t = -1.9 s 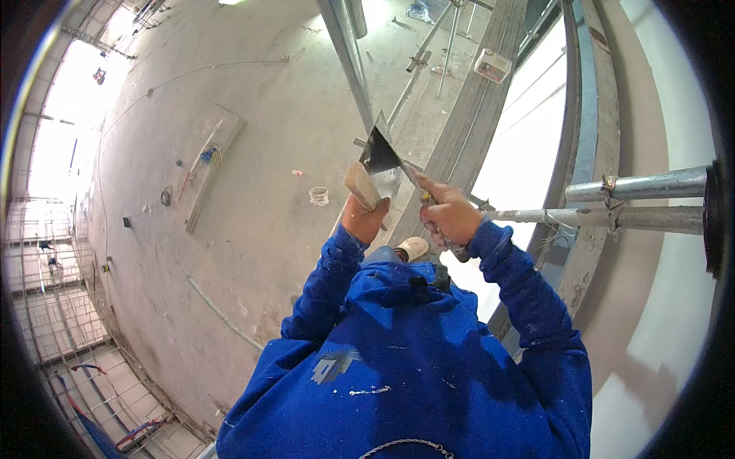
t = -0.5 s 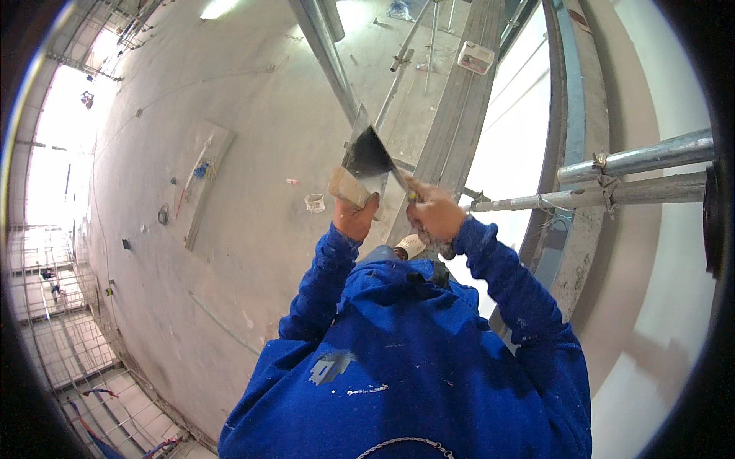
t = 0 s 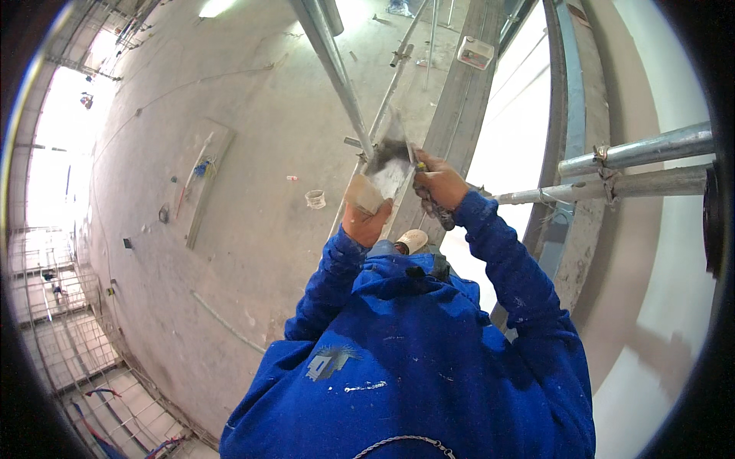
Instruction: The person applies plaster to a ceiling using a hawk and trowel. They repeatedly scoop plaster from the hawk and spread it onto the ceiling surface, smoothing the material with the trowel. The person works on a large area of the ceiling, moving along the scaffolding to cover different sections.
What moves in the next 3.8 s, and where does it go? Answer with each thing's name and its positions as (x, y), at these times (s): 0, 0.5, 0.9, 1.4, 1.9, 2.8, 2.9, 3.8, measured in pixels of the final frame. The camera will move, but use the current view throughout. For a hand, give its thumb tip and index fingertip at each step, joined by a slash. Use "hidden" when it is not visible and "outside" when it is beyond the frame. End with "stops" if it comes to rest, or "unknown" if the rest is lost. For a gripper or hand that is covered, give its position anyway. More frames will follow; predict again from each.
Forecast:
wide skimming blade with wooden grip: (381, 179) (326, 156) (322, 168) (298, 177) (329, 177) (336, 174) (348, 175) (441, 189)
putty knife with yellow-black handle: (404, 158) (379, 190) (388, 170) (426, 156) (421, 157) (406, 155) (427, 145) (482, 139)
left hand: (381, 203)/(372, 191) (352, 189)/(343, 180) (354, 209)/(346, 199) (341, 189)/(324, 173) (375, 192)/(365, 176) (379, 188)/(374, 176) (386, 197)/(381, 186) (402, 206)/(447, 176)
right hand: (418, 181)/(409, 153) (411, 238)/(395, 194) (412, 225)/(402, 175) (441, 210)/(437, 158) (438, 207)/(434, 153) (430, 204)/(423, 151) (442, 187)/(437, 138) (474, 200)/(475, 177)

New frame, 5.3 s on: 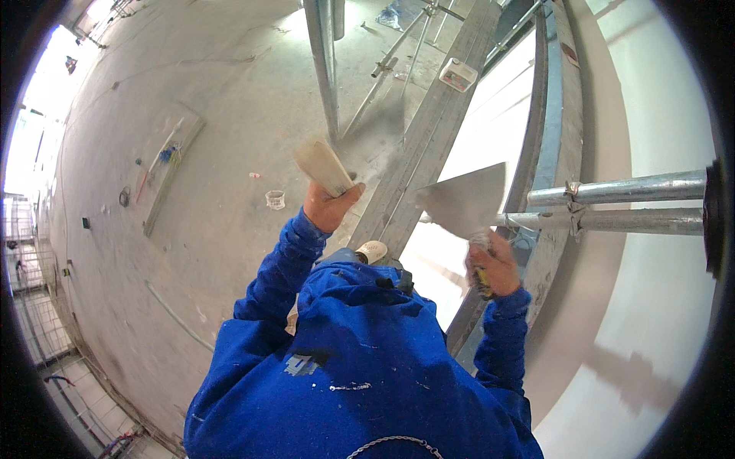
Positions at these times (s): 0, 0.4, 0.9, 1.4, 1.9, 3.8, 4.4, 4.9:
wide skimming blade with wooden grip: (358, 143) (369, 189) (394, 227) (343, 213) (457, 259) hidden (334, 347) (334, 348)
putty knife with yellow-black handle: (469, 207) (485, 223) (441, 147) (427, 216) (470, 333) hidden (273, 329) (287, 338)
left hand: (356, 194)/(353, 173) (346, 202)/(377, 196) (368, 241)/(375, 245) (325, 226)/(329, 217) (433, 263)/(444, 249) outside (337, 348)/(338, 345) (336, 351)/(337, 351)
right hand: (475, 245)/(470, 244) (515, 256)/(504, 259) (478, 165)/(464, 176) (432, 235)/(430, 237) (448, 346)/(456, 341) (258, 325)/(260, 324) (274, 320)/(268, 330) (287, 328)/(282, 335)

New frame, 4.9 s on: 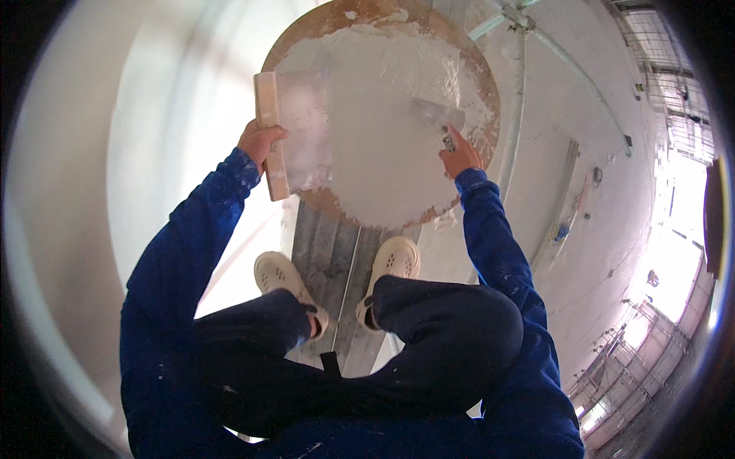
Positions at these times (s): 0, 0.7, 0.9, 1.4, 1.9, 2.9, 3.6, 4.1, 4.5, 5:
wide skimming blade with wooden grip: (296, 133) (310, 103) (315, 117) (344, 120) (286, 45) (290, 66) (344, 106) (324, 108) (282, 71) (300, 88)
putty knife with yellow-black handle: (441, 117) (424, 160) (452, 135) (410, 113) (420, 125) (405, 134) (436, 91) (419, 125) (390, 121) (407, 180)
left hand: (285, 129)/(284, 125) (295, 95)/(300, 94) (294, 106)/(301, 109) (305, 91)/(324, 93) (234, 42)/(247, 36) (250, 60)/(260, 57) (303, 80)/(328, 83) (275, 72)/(303, 67) (225, 59)/(251, 55) (251, 76)/(265, 72)
right hand: (445, 153)/(453, 123) (447, 180)/(438, 173) (474, 193)/(456, 163) (444, 155)/(426, 93) (427, 155)/(432, 124) (428, 155)/(417, 145) (465, 161)/(444, 79) (456, 154)/(431, 108) (393, 144)/(397, 124) (423, 203)/(411, 174)

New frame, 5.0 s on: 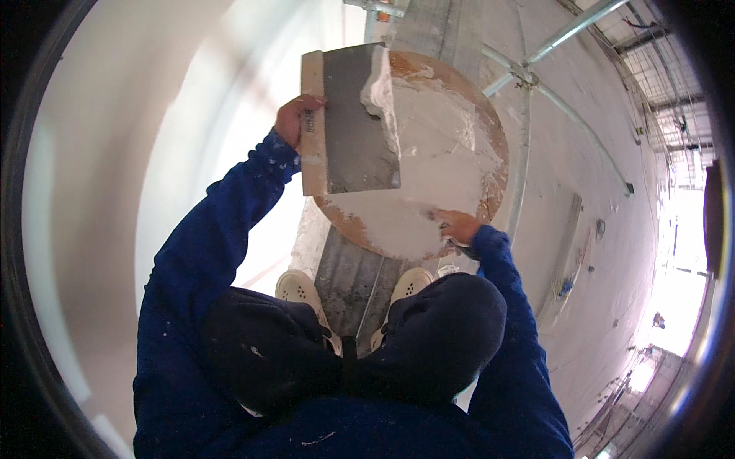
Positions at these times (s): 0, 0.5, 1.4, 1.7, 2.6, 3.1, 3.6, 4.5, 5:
wide skimming blade with wooden grip: (351, 120) (361, 133) (349, 112) (355, 116) (383, 149) (364, 126) (345, 124) (350, 132) (384, 143)
putty knife with yellow-black handle: (427, 213) (474, 127) (418, 160) (423, 209) (463, 138) (468, 172) (458, 152) (463, 218) (461, 123)
left hand: (313, 103)/(323, 103) (323, 109)/(346, 115) (305, 90)/(321, 92) (317, 95)/(332, 96) (348, 123)/(363, 127) (325, 104)/(341, 110) (311, 103)/(330, 104) (311, 113)/(323, 114) (341, 118)/(357, 120)
right hand: (440, 233)/(430, 209) (476, 193)/(463, 116) (417, 183)/(424, 158) (428, 240)/(427, 211) (462, 180)/(465, 116) (481, 206)/(476, 175) (467, 178)/(466, 157) (478, 252)/(469, 225) (464, 172)/(466, 106)

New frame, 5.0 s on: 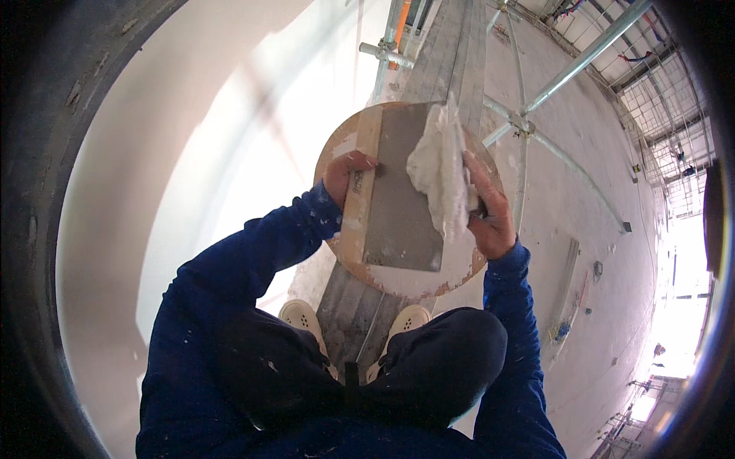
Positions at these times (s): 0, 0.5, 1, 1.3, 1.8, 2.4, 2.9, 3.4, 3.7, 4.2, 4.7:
wide skimming blade with wooden grip: (397, 187) (416, 148) hidden hidden hidden hidden hidden hidden hidden hidden hidden
putty knife with yellow-black handle: (462, 172) (483, 189) (615, 300) hidden hidden hidden hidden hidden hidden hidden hidden
left hand: (363, 163)/(375, 166) (383, 126)/(396, 127) unknown
right hand: (463, 213)/(467, 158) (495, 221)/(496, 186) (584, 366)/(585, 303) unknown

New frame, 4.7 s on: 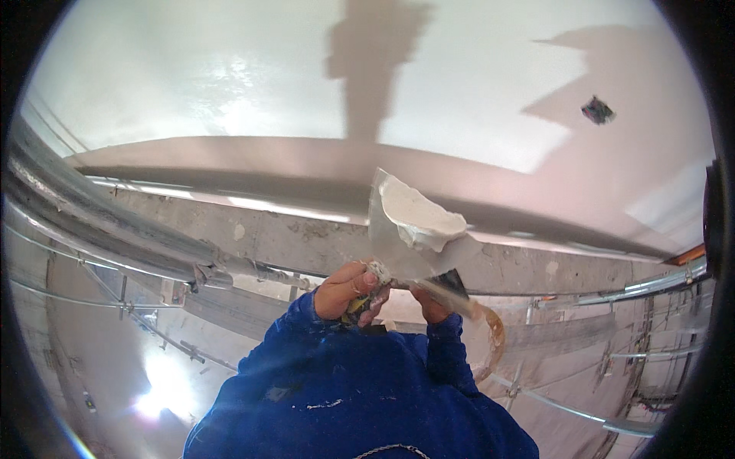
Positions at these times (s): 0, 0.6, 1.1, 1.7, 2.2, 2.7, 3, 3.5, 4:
wide skimming blade with wooden grip: (442, 281) (357, 256) (380, 285) (547, 236) (578, 198) (563, 174) (497, 150) (363, 128) (435, 220)
putty knife with yellow-black handle: (411, 235) (334, 226) (363, 260) (337, 247) (355, 249) (319, 238) (285, 237) (267, 235) (330, 231)
left hand: (373, 274)/(390, 282) (332, 235)/(329, 213) (336, 257)/(342, 245) (331, 263)/(327, 254) (356, 270)/(348, 264) (317, 263)/(313, 265) (282, 261)/(281, 266) (264, 262)/(269, 267) (298, 253)/(315, 265)
right hand: (413, 286)/(420, 271) (368, 282)/(363, 251) (380, 315)/(384, 278) (532, 248)/(537, 246) (560, 211)/(566, 206) (536, 188)/(557, 179) (468, 168)/(500, 153) (339, 166)/(360, 147) (398, 258)/(423, 230)

